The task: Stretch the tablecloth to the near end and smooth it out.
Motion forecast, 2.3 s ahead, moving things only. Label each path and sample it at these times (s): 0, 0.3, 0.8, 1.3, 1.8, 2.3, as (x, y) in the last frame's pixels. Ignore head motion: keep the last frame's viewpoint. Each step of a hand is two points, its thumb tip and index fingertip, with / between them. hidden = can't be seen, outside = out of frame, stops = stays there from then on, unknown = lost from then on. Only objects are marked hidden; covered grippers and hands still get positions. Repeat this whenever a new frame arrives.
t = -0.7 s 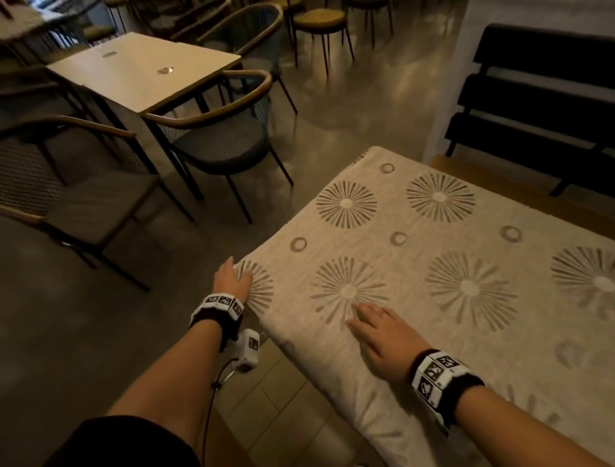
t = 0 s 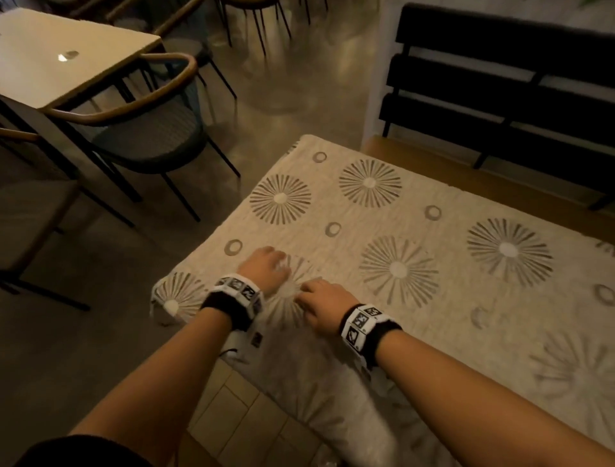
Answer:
beige tablecloth with starburst pattern: (413, 284) (438, 314) (382, 250) (318, 217) (312, 228) (359, 234)
left hand: (290, 265)/(285, 254) (371, 333)/(366, 315) (297, 188)/(294, 174) (298, 148)/(303, 139) (289, 151)/(296, 151) (306, 159)/(302, 142)
right hand: (305, 314)/(305, 307) (411, 337)/(401, 328) (353, 207)/(345, 198) (312, 142)/(310, 132) (298, 146)/(304, 149) (308, 164)/(308, 148)

